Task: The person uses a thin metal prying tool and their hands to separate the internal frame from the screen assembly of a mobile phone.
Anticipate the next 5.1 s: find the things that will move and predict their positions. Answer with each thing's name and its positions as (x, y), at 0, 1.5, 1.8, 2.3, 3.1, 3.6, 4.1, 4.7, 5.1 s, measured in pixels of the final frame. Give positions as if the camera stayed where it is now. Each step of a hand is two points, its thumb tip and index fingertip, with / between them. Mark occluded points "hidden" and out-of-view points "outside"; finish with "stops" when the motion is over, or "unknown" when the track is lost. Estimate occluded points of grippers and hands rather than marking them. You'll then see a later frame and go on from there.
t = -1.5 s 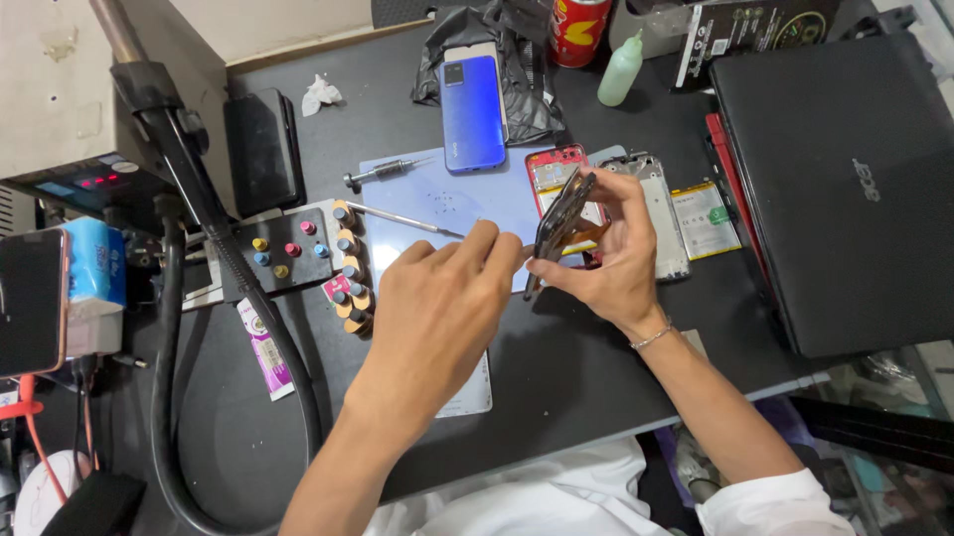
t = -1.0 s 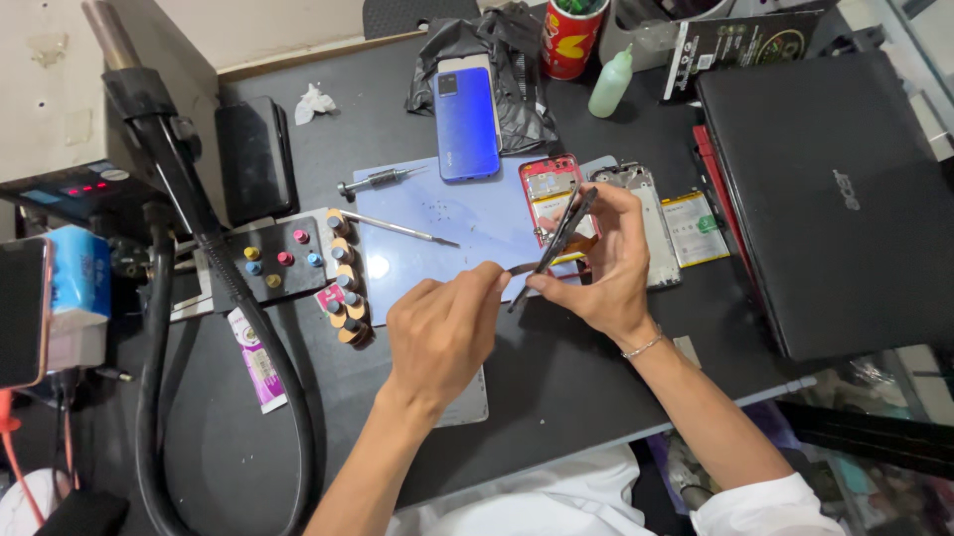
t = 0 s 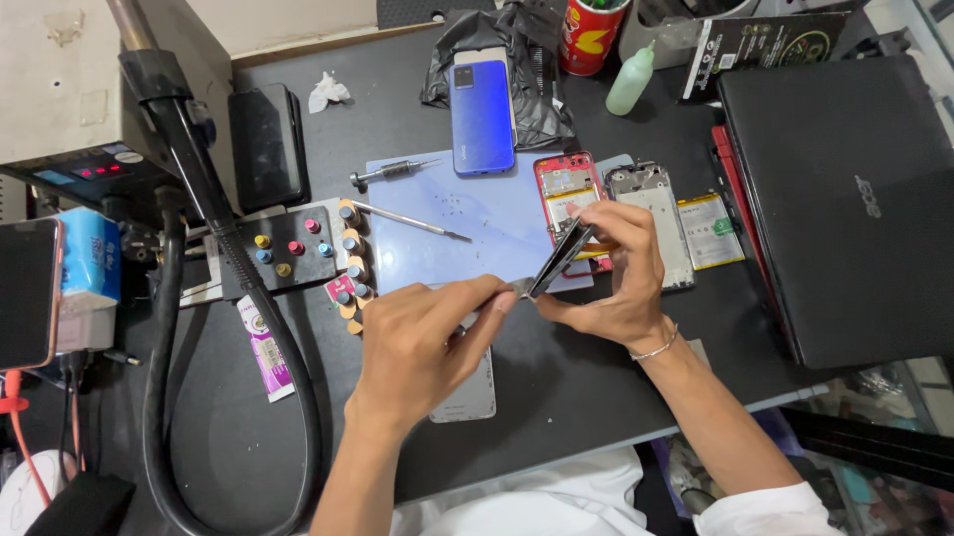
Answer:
phone internal frame (grey plate, black rim): (563, 256) (562, 243) (560, 243) (558, 243) (597, 236) (659, 190) (598, 238) stops
phone screen assembly: (555, 253) (553, 234) (552, 233) (551, 234) (582, 238) (597, 248) (571, 241) (557, 243) (551, 241)
thin metal prying tool with black end: (514, 287) hidden hidden hidden hidden (517, 272) (435, 262) (410, 308) (410, 308)
left hand: (507, 297)/(497, 290) (514, 292)/(513, 280) (511, 294)/(512, 282) (512, 298)/(510, 292) (535, 307)/(522, 312) (497, 289)/(488, 282) (424, 272)/(416, 262) (555, 315)/(536, 255) (548, 308)/(529, 235)
right hand: (532, 286)/(586, 213) (536, 281)/(586, 215) (540, 279)/(583, 216) (539, 276)/(584, 213) (561, 264)/(627, 189) (630, 210)/(681, 160) (593, 241)/(613, 176) (575, 261)/(599, 183) (594, 265)/(605, 172)

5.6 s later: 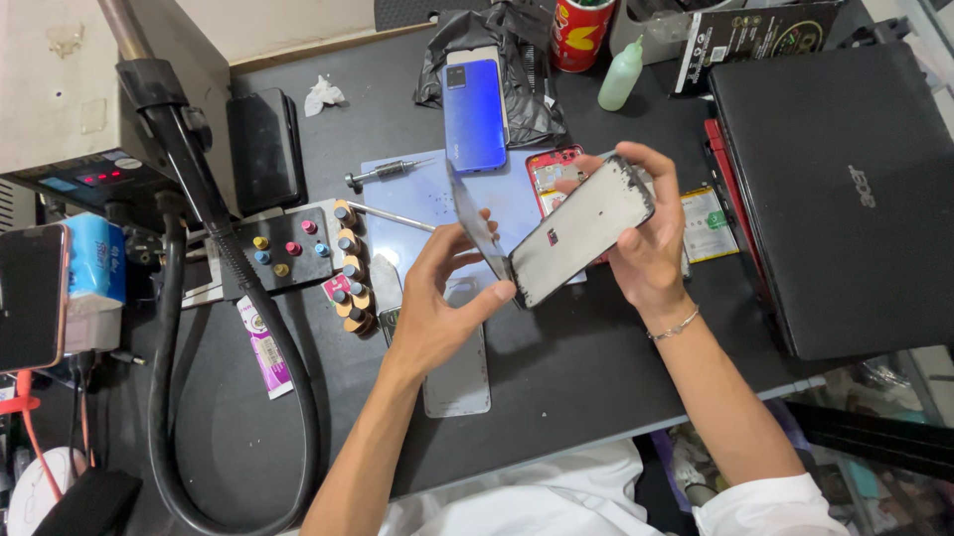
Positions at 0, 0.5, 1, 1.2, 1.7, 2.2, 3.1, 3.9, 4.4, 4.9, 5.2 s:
phone internal frame (grey plate, black rim): (581, 231) (617, 206) (620, 202) (621, 202) (622, 201) (622, 201) (624, 200) (624, 191) (633, 197) (599, 228) (597, 234)
phone screen assembly: (479, 223) (453, 250) (448, 255) (449, 254) (450, 254) (450, 257) (453, 259) (445, 261) (425, 243) (434, 219) (451, 220)
left hand: (511, 290)/(490, 222) (497, 293)/(462, 216) (493, 289)/(453, 216) (493, 291)/(453, 216) (494, 289)/(452, 216) (498, 289)/(455, 217) (501, 289)/(456, 221) (502, 276)/(434, 213) (474, 271)/(413, 207) (443, 246)/(439, 200) (433, 240)/(467, 215)
right hand: (622, 239)/(621, 146) (692, 220)/(662, 122) (696, 217)/(668, 121) (698, 218)/(669, 120) (696, 215)/(671, 120) (697, 214)/(671, 118) (702, 214)/(675, 117) (684, 218)/(687, 117) (719, 153)/(655, 118) (633, 167)/(577, 172) (601, 193)/(587, 174)

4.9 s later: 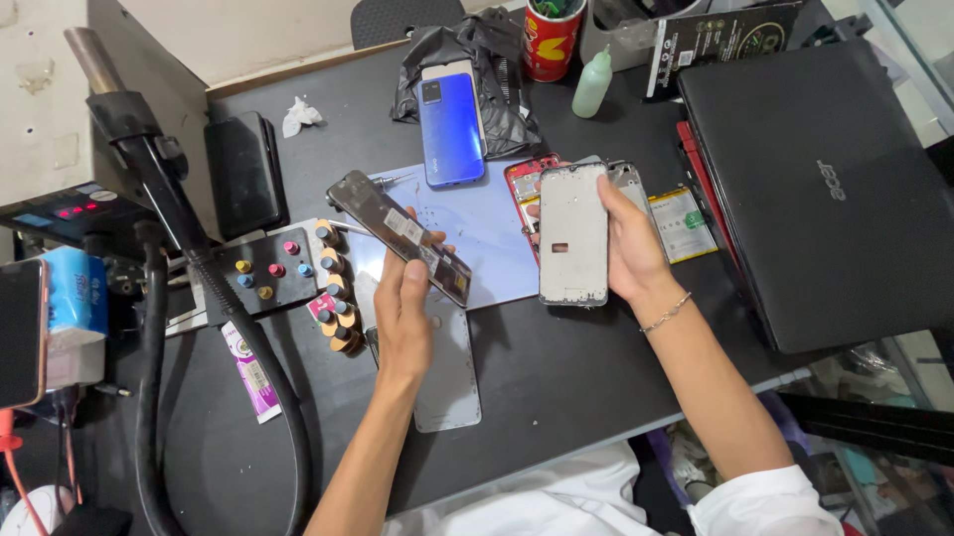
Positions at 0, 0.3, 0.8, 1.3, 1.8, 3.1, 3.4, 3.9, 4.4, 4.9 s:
phone internal frame (grey plate, black rim): (574, 235) (573, 241) (573, 246) (573, 247) (584, 245) (582, 245) (580, 242) (557, 230) (551, 228) (574, 224)
phone screen assembly: (400, 238) (421, 238) (442, 240) (449, 246) (483, 274) (488, 265) (472, 239) stops
left hand: (417, 263)/(413, 217) (408, 257)/(443, 230) (415, 252)/(465, 236) (406, 253)/(440, 256) (462, 268)/(465, 255) (506, 318)/(467, 264) (500, 309)/(468, 263) (504, 287)/(509, 278) (477, 276)/(485, 263) (490, 282)/(509, 292)
right hand: (602, 174)/(549, 181) (574, 201)/(560, 183) (569, 216)/(581, 157) (585, 198)/(577, 164) (596, 190)/(584, 164) (596, 188)/(585, 162) (595, 186)/(584, 157) (590, 189)/(585, 147) (560, 284)/(551, 186) (564, 289)/(557, 178)

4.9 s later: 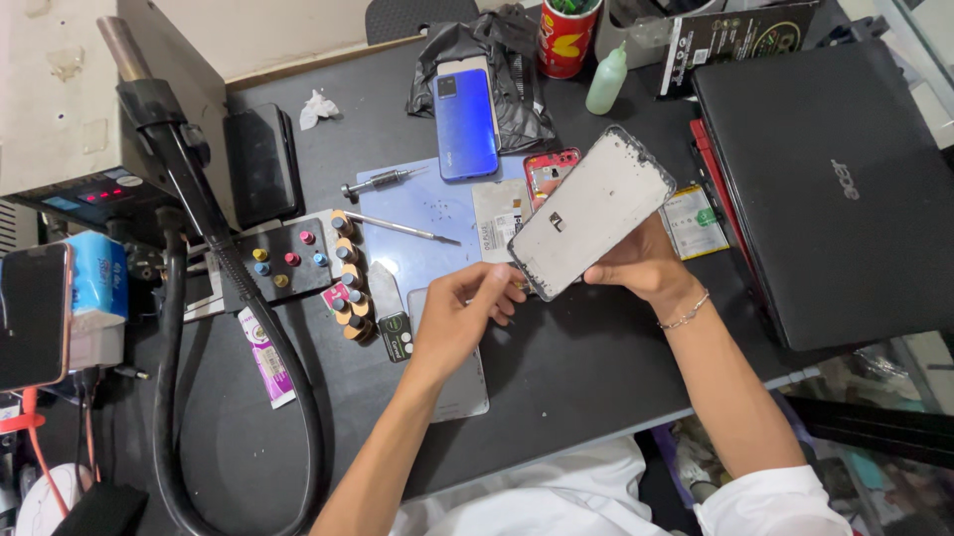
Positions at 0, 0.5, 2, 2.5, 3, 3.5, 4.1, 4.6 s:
phone internal frame (grey plate, black rim): (592, 213) (578, 220) (581, 201) (566, 215) (566, 213) (568, 226) (559, 241) (564, 228)
left hand: (505, 270)/(523, 281) (516, 281)/(517, 288) (459, 264)/(448, 268) (478, 274)/(473, 273) (486, 274)/(490, 272) (498, 282)/(501, 278) (491, 284)/(487, 279) (456, 262)/(454, 270)
right hand: (580, 277)/(576, 167) (566, 293)/(554, 189) (577, 267)/(570, 159) (557, 277)/(563, 165) (555, 279)/(563, 160) (549, 290)/(557, 178) (535, 303)/(543, 205) (545, 297)/(543, 193)

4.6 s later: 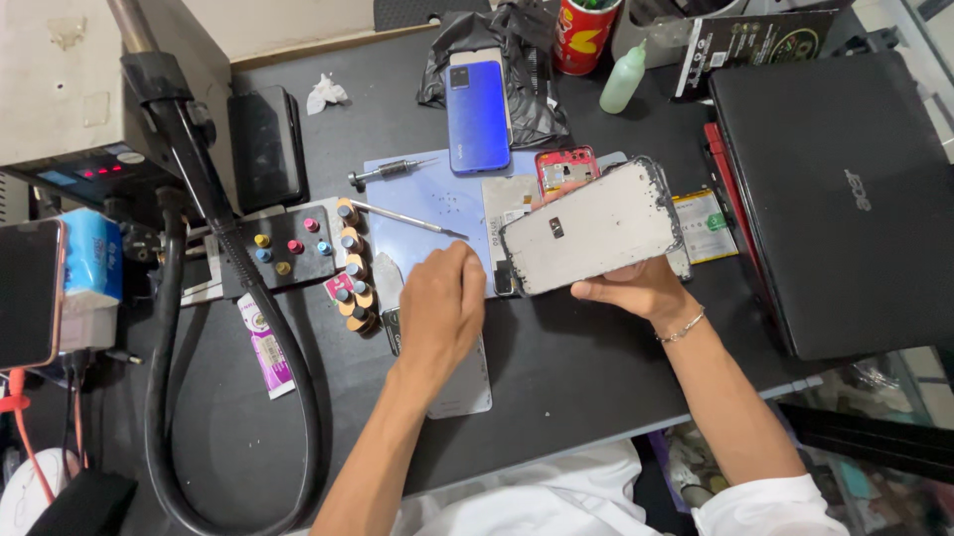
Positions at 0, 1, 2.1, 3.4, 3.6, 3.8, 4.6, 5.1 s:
left hand: (473, 258)/(471, 266) (513, 279)/(510, 280) (517, 282)/(517, 275) (520, 281)/(516, 274) (520, 281)/(519, 272) (520, 281)/(517, 272) (512, 274)/(505, 276) (515, 279)/(512, 270)
right hand: (567, 296)/(568, 192) (563, 292)/(575, 179) (568, 293)/(574, 181) (553, 302)/(563, 196) (557, 297)/(571, 190) (556, 297)/(559, 207) (562, 289)/(581, 165) (567, 287)/(576, 197)

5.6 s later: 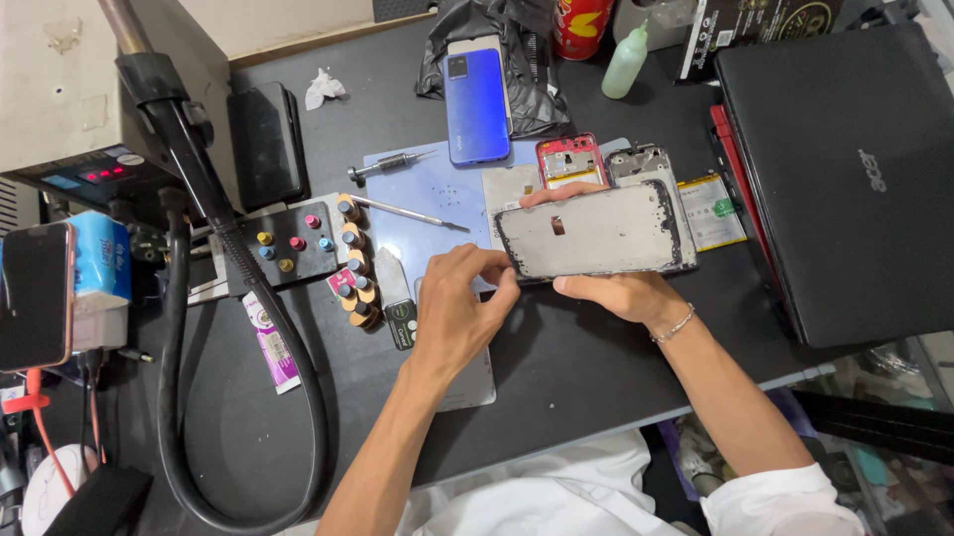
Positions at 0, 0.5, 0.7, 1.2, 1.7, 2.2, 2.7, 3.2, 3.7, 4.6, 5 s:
left hand: (509, 275)/(503, 270) (507, 272)/(503, 263) (508, 270)/(504, 261) (509, 274)/(506, 261) (509, 270)/(505, 261) (512, 276)/(507, 265) (508, 269)/(503, 262) (511, 274)/(508, 262) (509, 271)/(502, 266) (479, 259)/(470, 258) (430, 243)/(426, 248)

